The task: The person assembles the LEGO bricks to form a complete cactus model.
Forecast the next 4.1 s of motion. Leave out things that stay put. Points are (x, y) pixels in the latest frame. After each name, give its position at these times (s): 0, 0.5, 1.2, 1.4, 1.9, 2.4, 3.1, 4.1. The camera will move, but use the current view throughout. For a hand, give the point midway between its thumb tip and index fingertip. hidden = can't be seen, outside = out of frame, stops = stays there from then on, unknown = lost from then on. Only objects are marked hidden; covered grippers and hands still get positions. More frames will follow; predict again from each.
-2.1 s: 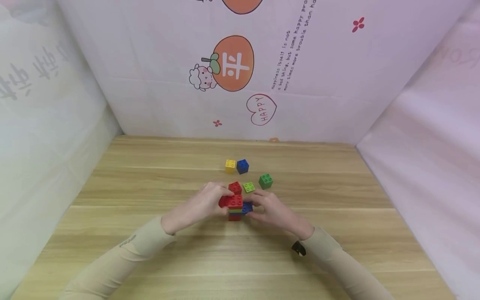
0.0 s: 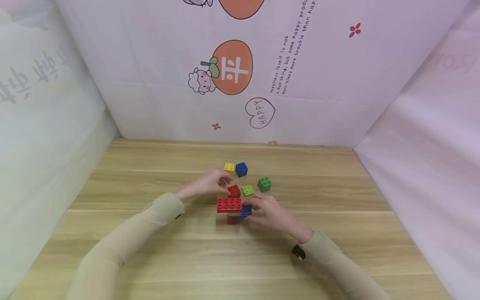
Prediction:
red square LEGO brick: (234, 192) (234, 191) (231, 189) (230, 188) (220, 186) (215, 187) (208, 185) (212, 194)
left hand: (236, 188) (239, 191) (238, 190) (237, 190) (228, 185) (222, 186) (213, 184) (218, 194)

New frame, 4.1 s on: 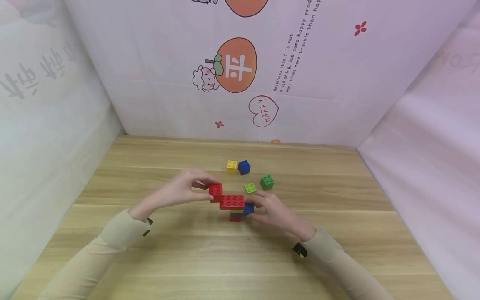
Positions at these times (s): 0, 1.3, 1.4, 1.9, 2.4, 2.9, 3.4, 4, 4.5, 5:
right hand: (251, 209) (246, 204) stops

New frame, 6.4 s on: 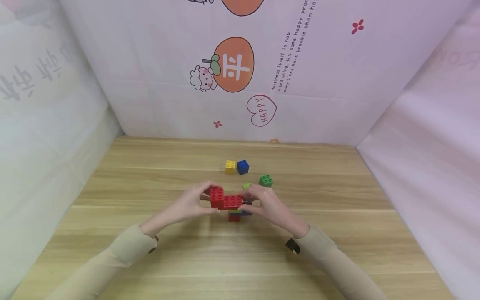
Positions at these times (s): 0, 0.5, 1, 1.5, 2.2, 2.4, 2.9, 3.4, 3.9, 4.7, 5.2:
lime green flat LEGO brick: (246, 186) (246, 186) (246, 186) (246, 186) (247, 188) (247, 189) (250, 195) (251, 196) (253, 196) (256, 198) (253, 205)
left hand: (226, 200) (230, 204) (233, 206) (234, 208) stops
right hand: (243, 203) (243, 203) (256, 189) (258, 192) (255, 188) (253, 190) (255, 197) (256, 198) (259, 196) (261, 199) (259, 206)

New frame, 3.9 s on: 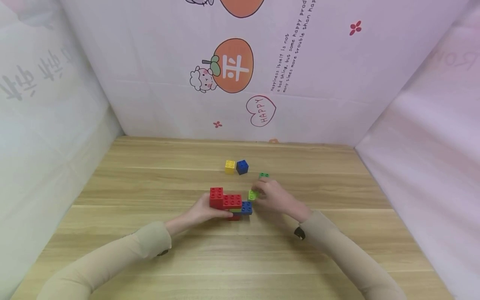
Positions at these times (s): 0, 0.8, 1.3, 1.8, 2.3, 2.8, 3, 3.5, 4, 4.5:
lime green flat LEGO brick: (253, 195) (256, 197) (253, 204) stops
right hand: (258, 196) (261, 198) (258, 205) (256, 206) (256, 207) (256, 207) (256, 208) (256, 207) (258, 202) (267, 185)

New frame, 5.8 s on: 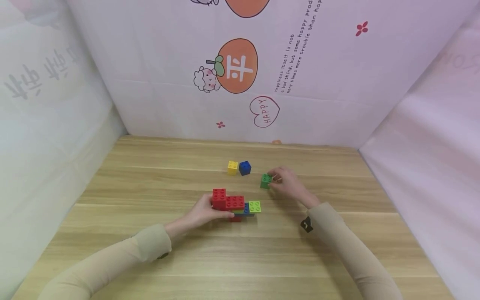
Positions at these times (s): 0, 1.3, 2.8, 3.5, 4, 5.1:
green square LEGO brick: (266, 181) (265, 186) (264, 188) (264, 191) (262, 197) (260, 200)
right hand: (274, 180) (273, 185) (271, 187) (271, 190) (270, 196) (268, 200)

